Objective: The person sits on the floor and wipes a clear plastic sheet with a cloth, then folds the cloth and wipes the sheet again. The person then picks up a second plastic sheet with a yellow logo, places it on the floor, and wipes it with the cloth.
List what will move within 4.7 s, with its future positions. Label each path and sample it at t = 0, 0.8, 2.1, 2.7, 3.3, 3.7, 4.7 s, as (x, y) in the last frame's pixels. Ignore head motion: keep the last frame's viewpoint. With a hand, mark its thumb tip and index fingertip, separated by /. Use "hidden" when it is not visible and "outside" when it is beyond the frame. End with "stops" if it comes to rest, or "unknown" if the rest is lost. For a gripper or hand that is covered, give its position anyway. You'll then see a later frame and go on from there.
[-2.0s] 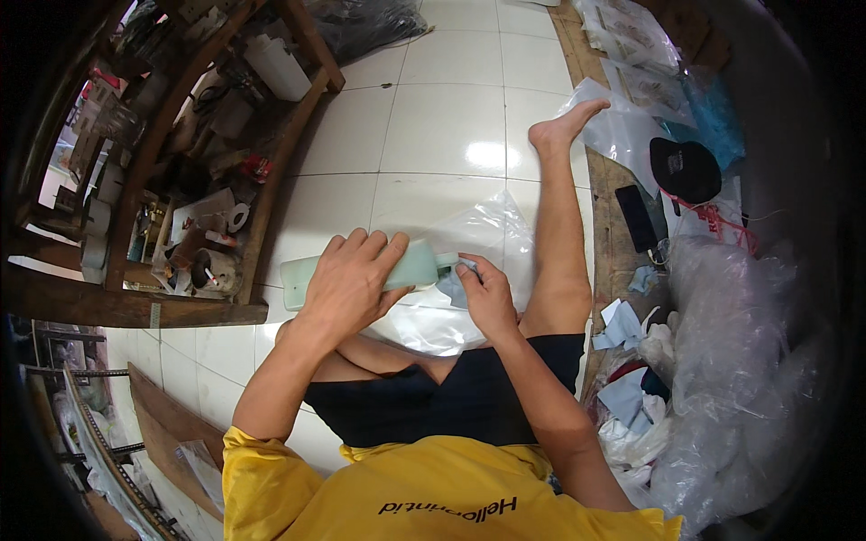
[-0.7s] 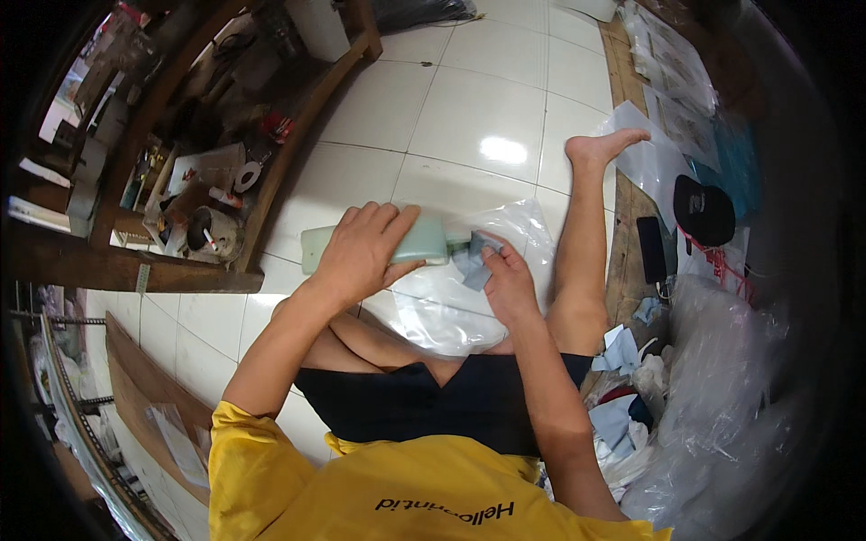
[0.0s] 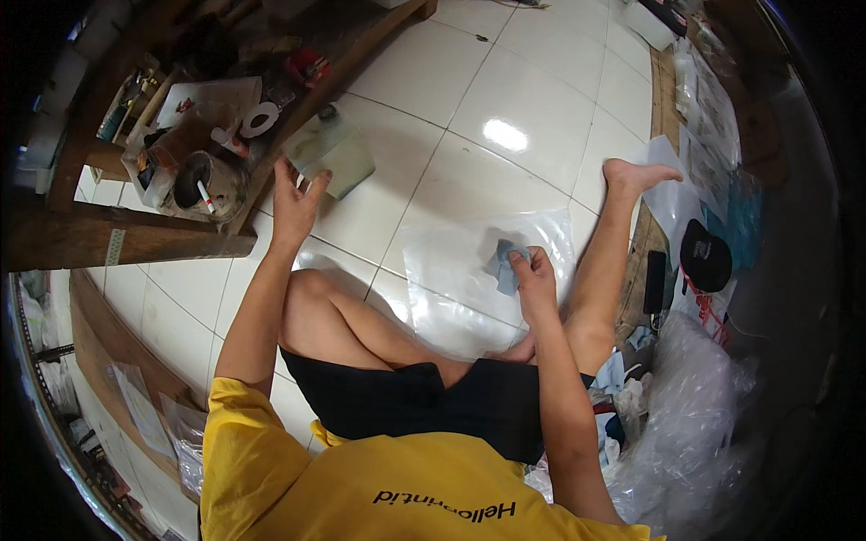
light blue cloth: (507, 265) (418, 248) (426, 245) (415, 254) (455, 245) (561, 239) hidden
left hand: (327, 174)/(299, 147) (407, 293)/(404, 251) (403, 295)/(403, 246) (407, 298)/(403, 236) stops
right hand: (511, 254)/(513, 257) (427, 253)/(424, 246) (428, 258)/(426, 251) (416, 272)/(413, 262) (454, 262)/(448, 249) (558, 244)/(556, 234) (463, 299)/(460, 285)

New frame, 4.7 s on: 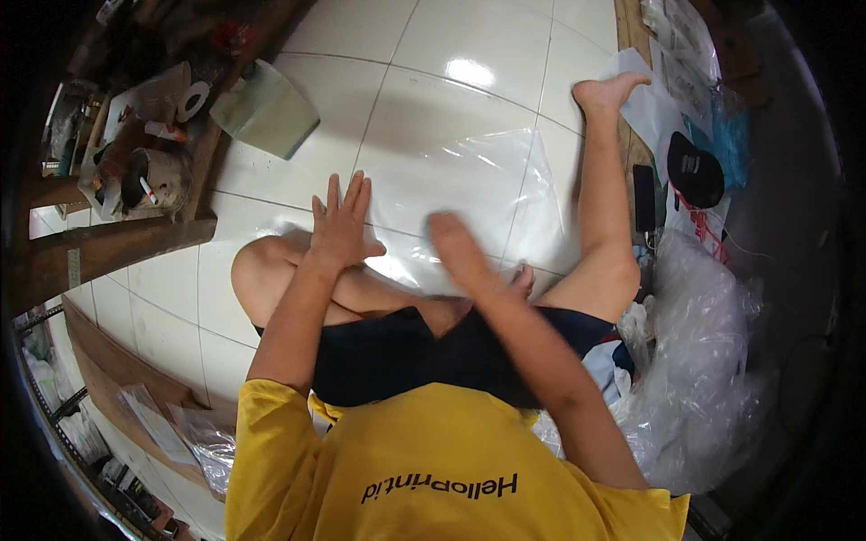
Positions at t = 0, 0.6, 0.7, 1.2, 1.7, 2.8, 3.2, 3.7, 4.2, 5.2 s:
light blue cloth: hidden hidden (508, 217) (430, 256) (413, 279) (521, 150) (525, 139) (555, 216) (586, 257) (744, 359)
plain clear plastic sheet: (463, 212) (463, 212) (463, 212) (463, 212) (463, 212) (463, 212) (463, 212) (463, 212) (465, 194) (686, 373)
left hand: (375, 251)/(363, 179) (378, 252)/(364, 179) (377, 252)/(363, 178) (375, 268)/(372, 194) (383, 265)/(370, 190) unknown
right hand: (438, 238)/(432, 224) (451, 242)/(445, 234) (515, 225)/(509, 221) (435, 270)/(429, 264) (426, 283)/(422, 280) (524, 153)/(523, 147) (532, 138)/(529, 133) (559, 221)/(555, 218) (592, 252)/(589, 237) (761, 324)/(745, 309)

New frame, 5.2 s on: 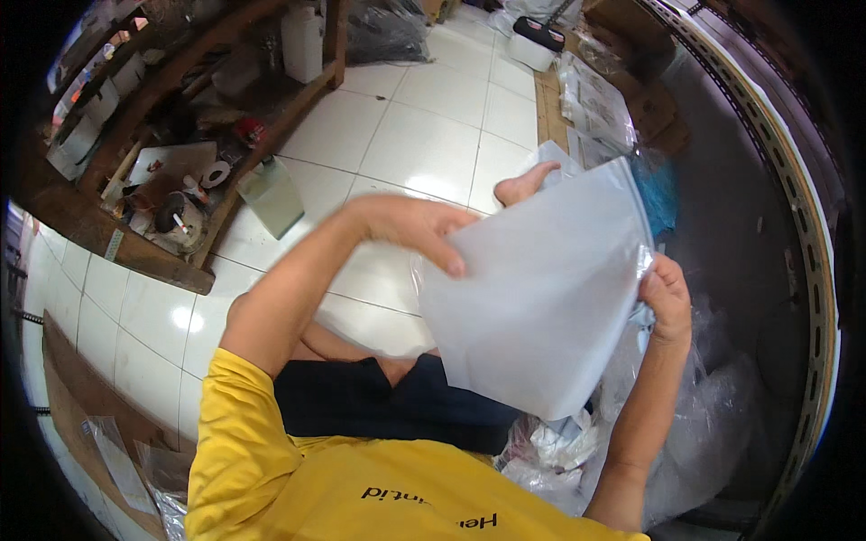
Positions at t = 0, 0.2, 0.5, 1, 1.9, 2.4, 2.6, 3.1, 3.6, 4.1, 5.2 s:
light blue cloth: (644, 311) (631, 357) hidden hidden hidden hidden hidden hidden hidden hidden (712, 276)
plain clear plastic sheet: (539, 288) (514, 347) (499, 373) (492, 362) (503, 347) (486, 344) (494, 356) (492, 364) (511, 364) (515, 361) (569, 246)
left hand: (462, 277)/(489, 252) (450, 305)/(446, 309) (385, 273)/(380, 276) (464, 315)/(454, 304) (507, 374)/(521, 327) (514, 398)/(535, 357) (424, 294)/(405, 263) (441, 303)/(431, 266) (467, 285)/(456, 242) (459, 269)/(439, 245) (483, 311)/(492, 299)
right hand: (643, 276)/(626, 275) (625, 325)/(617, 331) (592, 367)/(585, 376) (588, 349)/(588, 363) (556, 423)/(549, 413) (565, 417)/(562, 409) (568, 422)/(563, 411) (570, 421)/(565, 407) (570, 425)/(569, 415) (593, 416)/(588, 403) (707, 230)/(699, 242)

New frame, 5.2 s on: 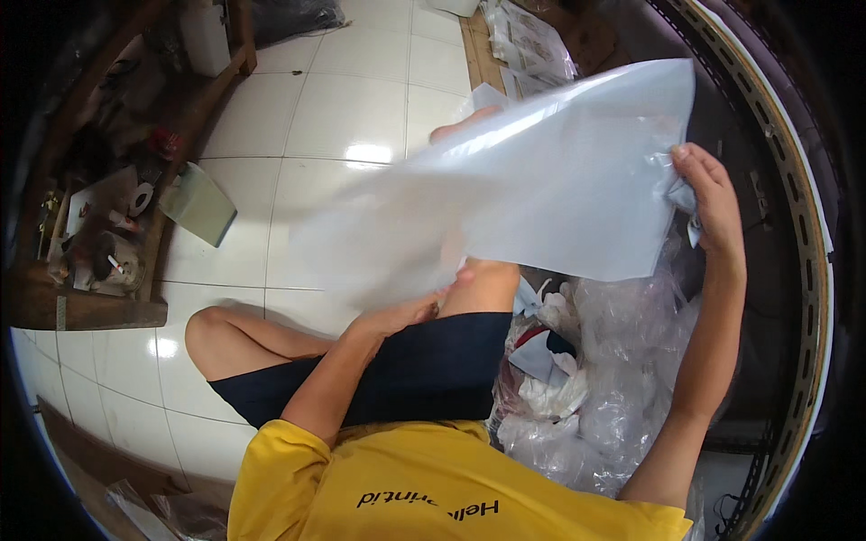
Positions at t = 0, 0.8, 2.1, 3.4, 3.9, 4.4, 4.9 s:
light blue cloth: (686, 206) hidden hidden (412, 161) (441, 162) (445, 169) (480, 171)
plain clear plastic sheet: (521, 189) (522, 264) (511, 143) hidden hidden (510, 127) (510, 127)
plastic sheet with yellow logo: hidden hidden hidden outside outside outside (227, 263)
left hand: (438, 273)/(446, 258) (444, 286)/(426, 272) (306, 319)/(307, 317) (277, 495)/(271, 501) (294, 515)/(286, 521) (224, 500)/(212, 492) (391, 267)/(381, 262)
right hand: (675, 156)/(667, 170) (598, 232)/(597, 241) (562, 158)/(566, 165) (390, 136)/(384, 149) (413, 154)/(411, 159) (427, 168)/(424, 166) (470, 149)/(463, 148)

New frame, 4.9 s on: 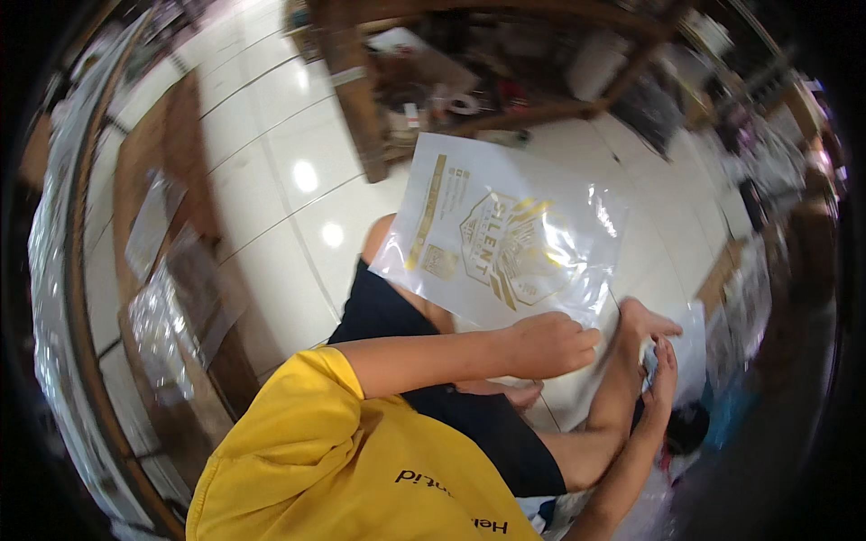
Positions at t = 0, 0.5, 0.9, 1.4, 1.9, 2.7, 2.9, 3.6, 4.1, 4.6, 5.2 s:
light blue cloth: (649, 365) (656, 412) (659, 409) (649, 413) (594, 421) (595, 428) (595, 428) hidden hidden hidden hidden
plastic sheet with yellow logo: (501, 237) (541, 299) (541, 315) (541, 322) (536, 319) (536, 319) (536, 319) (536, 319) (540, 319) (550, 318) (554, 313)
small blue cloth: (613, 450) (613, 450) (613, 450) (613, 450) (613, 450) (603, 448) (618, 453) (566, 378) (545, 355) (526, 306) (506, 296)
left hand: (566, 362)/(566, 353) (529, 395)/(530, 389) (533, 411)/(539, 402) (497, 370)/(514, 357) (482, 368)/(499, 355) (476, 368)/(492, 355) (481, 363)/(494, 350) (492, 392)/(502, 374) (492, 398)/(503, 379) (481, 352)/(488, 321) (486, 354)/(491, 334)
right hand: (661, 346)/(657, 339) (676, 402)/(666, 392) (678, 403)/(671, 390) (656, 412)/(659, 411) (599, 418)/(603, 416) (594, 448)/(603, 452) (610, 454)/(612, 451) (560, 381)/(571, 377) (536, 363)/(547, 361) (517, 320)/(526, 313) (497, 315)/(497, 307)

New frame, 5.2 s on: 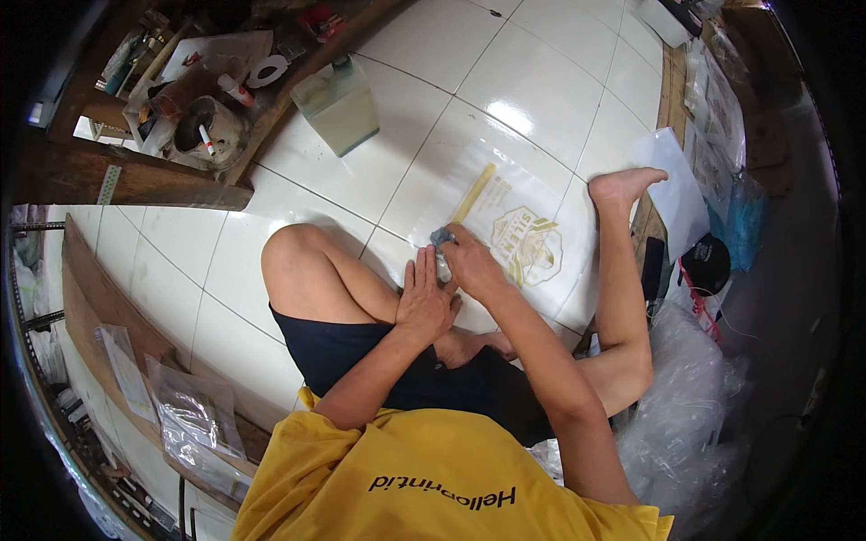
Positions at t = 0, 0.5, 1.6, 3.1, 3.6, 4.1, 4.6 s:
small blue cloth: (442, 237) (440, 251) (495, 183) (458, 229) (458, 223) (462, 216) (471, 209)
left hand: (460, 299)/(454, 274) (454, 313)/(453, 285) (452, 316)/(463, 280) stops
right hand: (448, 255)/(444, 245) (447, 263)/(443, 255) (497, 194)/(496, 184) (468, 235)/(468, 230) (467, 229)/(467, 226) (471, 226)/(470, 218) (476, 220)/(476, 213)

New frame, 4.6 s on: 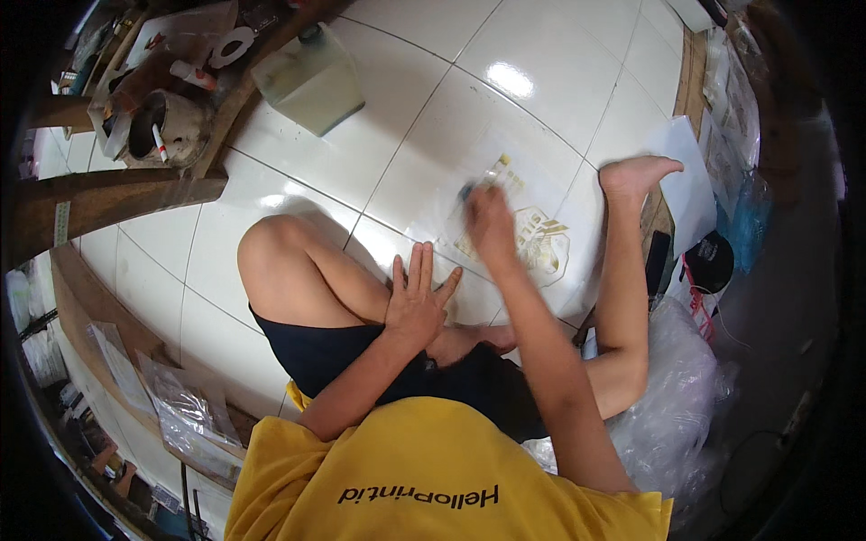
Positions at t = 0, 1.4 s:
small blue cloth: (467, 193) (446, 210)
right hand: (472, 204)/(473, 197) (455, 215)/(455, 209)

